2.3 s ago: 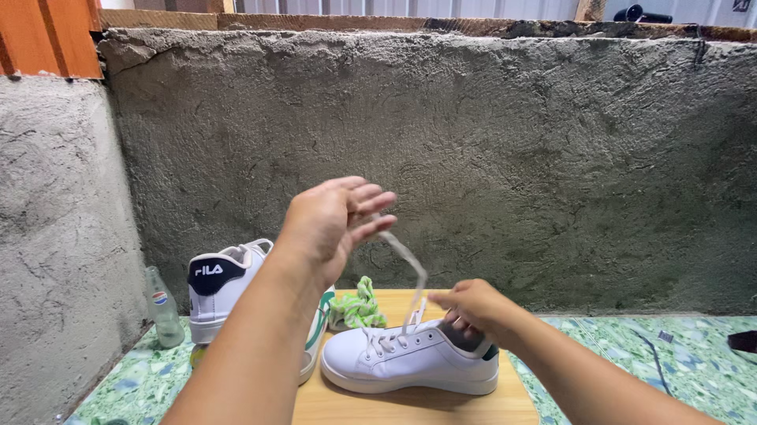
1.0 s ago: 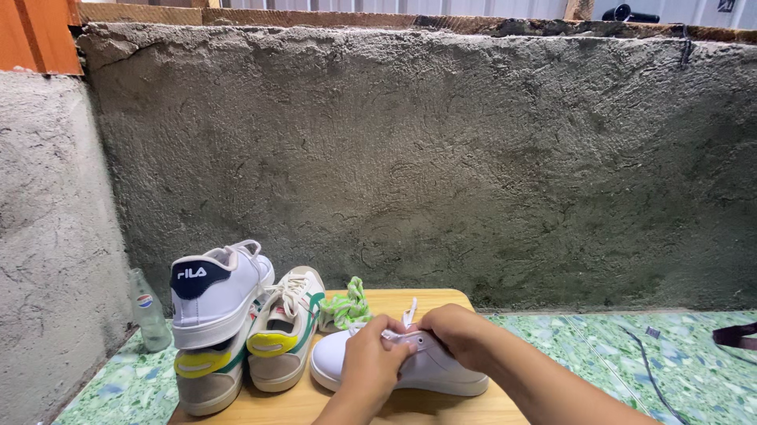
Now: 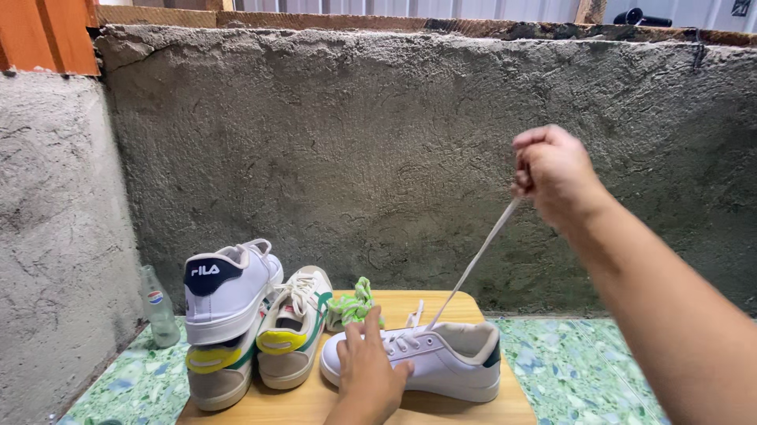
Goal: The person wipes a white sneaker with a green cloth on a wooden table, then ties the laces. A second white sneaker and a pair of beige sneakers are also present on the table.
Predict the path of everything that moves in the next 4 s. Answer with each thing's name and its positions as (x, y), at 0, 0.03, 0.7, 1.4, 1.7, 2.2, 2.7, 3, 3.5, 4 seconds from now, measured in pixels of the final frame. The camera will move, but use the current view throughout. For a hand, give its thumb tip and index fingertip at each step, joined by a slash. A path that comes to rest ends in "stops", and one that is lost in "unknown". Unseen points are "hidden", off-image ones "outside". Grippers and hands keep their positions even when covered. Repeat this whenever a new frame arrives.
white shoelace: (471, 267) (475, 264) (452, 307) (419, 323) (389, 313) (357, 296) (390, 336) (396, 337) (403, 338) (404, 338)
left hand: (411, 369)/(375, 307) (410, 369)/(376, 311) (409, 371)/(389, 339) (424, 328)/(401, 335) (376, 275)/(380, 278) (294, 224)/(284, 218) (390, 281)/(389, 280) (400, 302)/(394, 306) (407, 312)/(409, 316) (405, 308)/(404, 315)
right hand: (516, 167)/(510, 154) (509, 175)/(501, 164) (484, 273)/(486, 281) (433, 324)/(457, 330) (427, 338)/(420, 338) (430, 342)/(418, 341) stops

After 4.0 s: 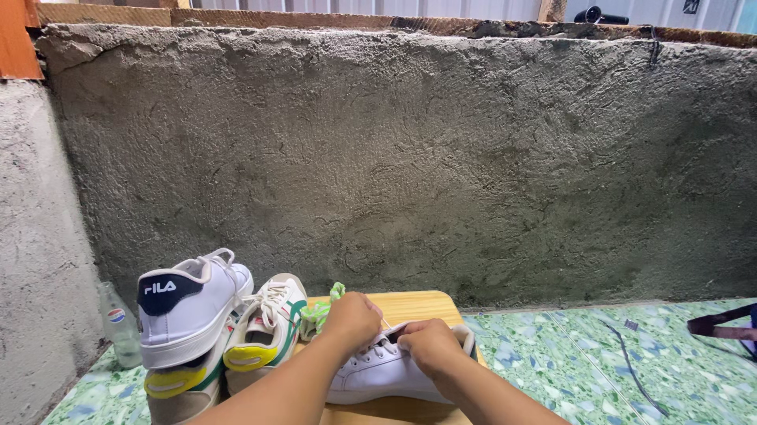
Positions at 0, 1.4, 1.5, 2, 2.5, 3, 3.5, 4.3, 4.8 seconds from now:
white FILA sneaker: (388, 371) (404, 357) (404, 355) (378, 346) (365, 339) (391, 349) (387, 340) (411, 351) (385, 354)
white shoelace: (378, 344) (398, 276) (401, 257) (355, 352) (365, 329) (386, 327) (398, 288) (402, 335) (378, 315)
left hand: (379, 312)/(378, 320) (400, 367)/(374, 340) (398, 365)/(370, 338) (365, 365)/(357, 343) (388, 346)/(399, 354) (372, 327)/(382, 348) (397, 339)/(405, 360) (400, 296)/(409, 304) (366, 269)/(371, 274)
right hand: (402, 346)/(392, 348) (412, 214)/(413, 212) (422, 164)/(422, 169) (369, 322)/(364, 345) (394, 291)/(387, 335) (439, 338)/(438, 330) (397, 241)/(404, 256) (419, 270)/(420, 275) (415, 334)/(398, 321)

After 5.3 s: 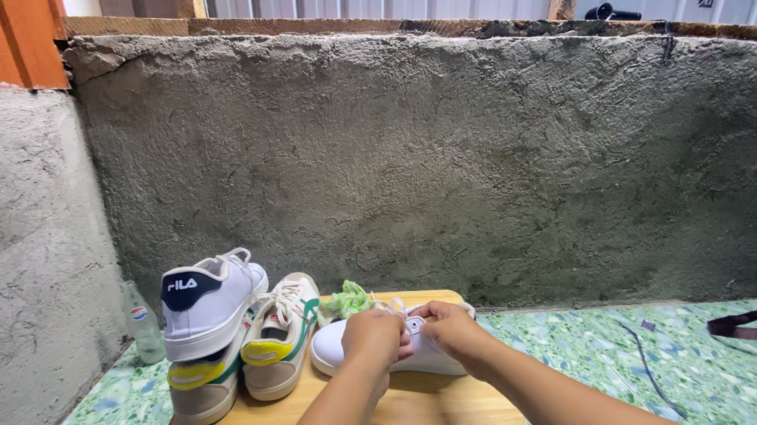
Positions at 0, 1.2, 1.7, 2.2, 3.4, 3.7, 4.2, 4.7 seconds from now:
white FILA sneaker: (414, 348) (416, 341) (416, 342) (403, 344) (400, 346) (396, 348) (403, 352) (403, 354)
white shoelace: (395, 311) (402, 312) (401, 312) (400, 319) (451, 279) (410, 324) (407, 329) (404, 314)
left hand: (400, 322)/(404, 325) (408, 315)/(409, 325) (412, 320)/(405, 331) (417, 353)/(402, 333) (361, 379)/(364, 336) (361, 375)/(366, 349) (399, 316)/(398, 314) (391, 272)/(392, 274)
right hand: (423, 335)/(410, 321) (422, 333)/(411, 322) (427, 321)/(412, 321) (424, 333)/(422, 331) (488, 195)/(488, 199) (461, 272)/(460, 289) (421, 320)/(414, 326) (426, 331)/(410, 334)

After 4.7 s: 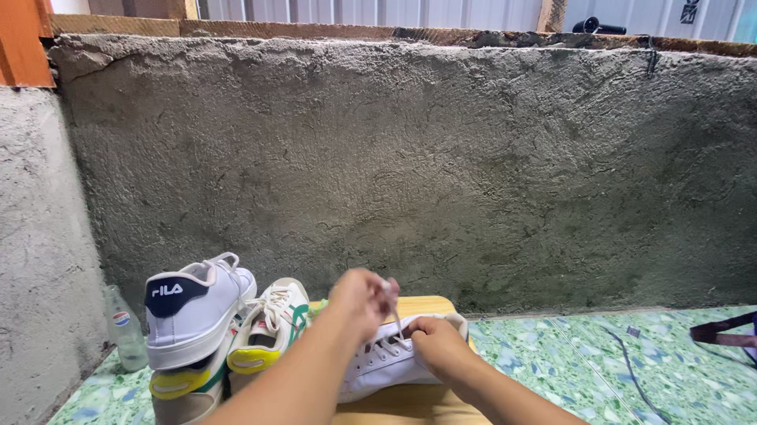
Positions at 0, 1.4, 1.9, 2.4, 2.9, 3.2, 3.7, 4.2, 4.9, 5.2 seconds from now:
white FILA sneaker: (393, 362) (392, 366) (388, 372) (396, 370) (405, 370) (403, 369) (400, 370) (401, 379) stops
white shoelace: (394, 321) (390, 357) (387, 349) (423, 304) (407, 345) (407, 343) (388, 347) (401, 343) (402, 317) (398, 346)
left hand: (381, 279)/(382, 281) (391, 314)/(399, 298) (391, 327)/(396, 307) (365, 340)/(374, 335) (398, 379)/(380, 348) (401, 379)/(381, 347) (395, 381)/(378, 357) (406, 303)/(408, 327) (403, 323)/(413, 326) (385, 327)/(396, 327)
right hand: (416, 339)/(400, 341) (409, 341)/(404, 349) (408, 339)/(410, 344) (450, 253)/(449, 267) (446, 302)/(448, 309) (454, 345)/(448, 340) (374, 320)/(374, 331) (395, 313)/(404, 324) (393, 295)/(394, 293) (414, 249)/(424, 248)

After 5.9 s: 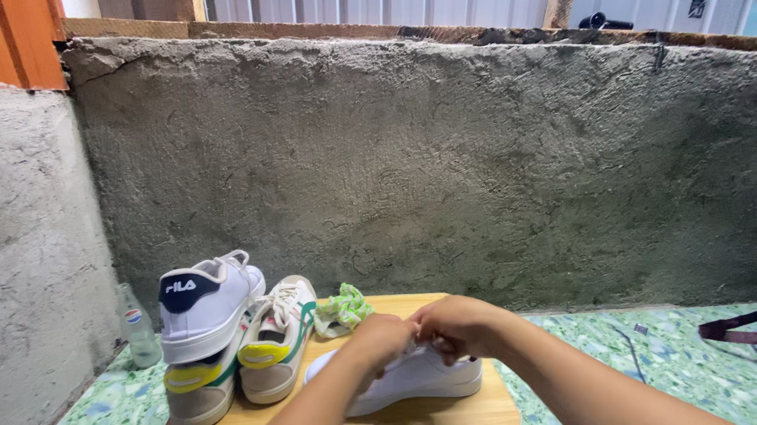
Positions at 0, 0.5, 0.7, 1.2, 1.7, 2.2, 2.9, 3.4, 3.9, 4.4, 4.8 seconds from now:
white shoelace: (414, 345) (405, 335) (407, 335) (413, 335) (411, 341) (414, 329) (410, 336) (409, 343) (418, 328) (417, 330) (408, 344)
left hand: (411, 330)/(408, 347) (401, 318)/(393, 328) (403, 315)/(392, 327) (398, 350)/(394, 360) (390, 352)/(387, 370) (401, 308)/(402, 319) (406, 316)/(404, 325) (407, 313)/(408, 320) (407, 317)/(394, 315) (406, 327)/(392, 327) (385, 372)/(371, 372)
right hand: (417, 333)/(416, 337) (437, 274)/(432, 266) (408, 323)/(411, 321) (428, 302)/(436, 302) (422, 296)/(429, 301) (419, 306)/(414, 309) (409, 320)/(420, 320) (412, 315)/(419, 313) (418, 314)/(414, 314) (431, 312)/(434, 315) (439, 313)/(442, 316)

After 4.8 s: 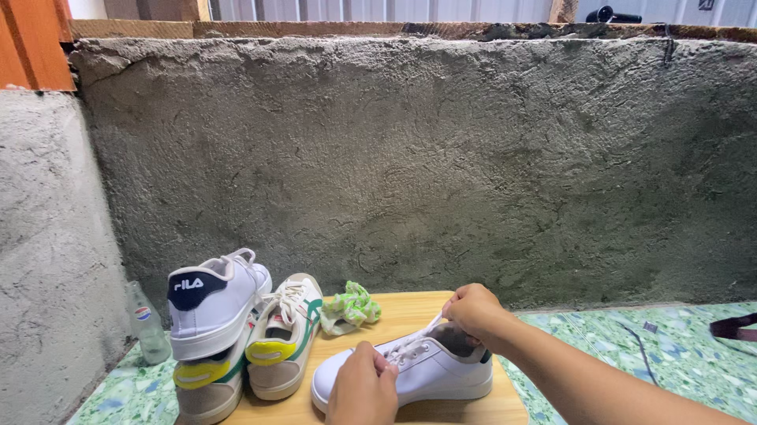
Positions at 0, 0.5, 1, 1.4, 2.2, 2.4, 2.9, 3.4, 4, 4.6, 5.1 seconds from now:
white FILA sneaker: (409, 372) (409, 372) (406, 373) (462, 313) stops
white FILA sneaker: (218, 305) (218, 305) (218, 305) (218, 305) (218, 305) (218, 305) (229, 304) (370, 297) (399, 359) (396, 368) (396, 366)
white shoelace: (414, 342) (410, 348) (454, 277) stops
left hand: (391, 370)/(377, 370) (381, 378)/(371, 372) (346, 400)/(309, 368) (350, 413)/(322, 385) (345, 413)/(324, 396) (334, 372)/(323, 366) (235, 291)/(208, 270) (368, 332)/(338, 313) (414, 419)/(384, 383) outside/(349, 359) outside/(362, 391)
right hand: (444, 312)/(447, 315) (450, 314)/(453, 318) (468, 336)/(471, 334) (518, 301)/(515, 314) (478, 297)/(480, 308) (474, 287)/(480, 301) (490, 275)/(498, 278) (413, 303)/(411, 313) (403, 361)/(416, 344) (400, 365)/(406, 346) (403, 364)/(408, 346)

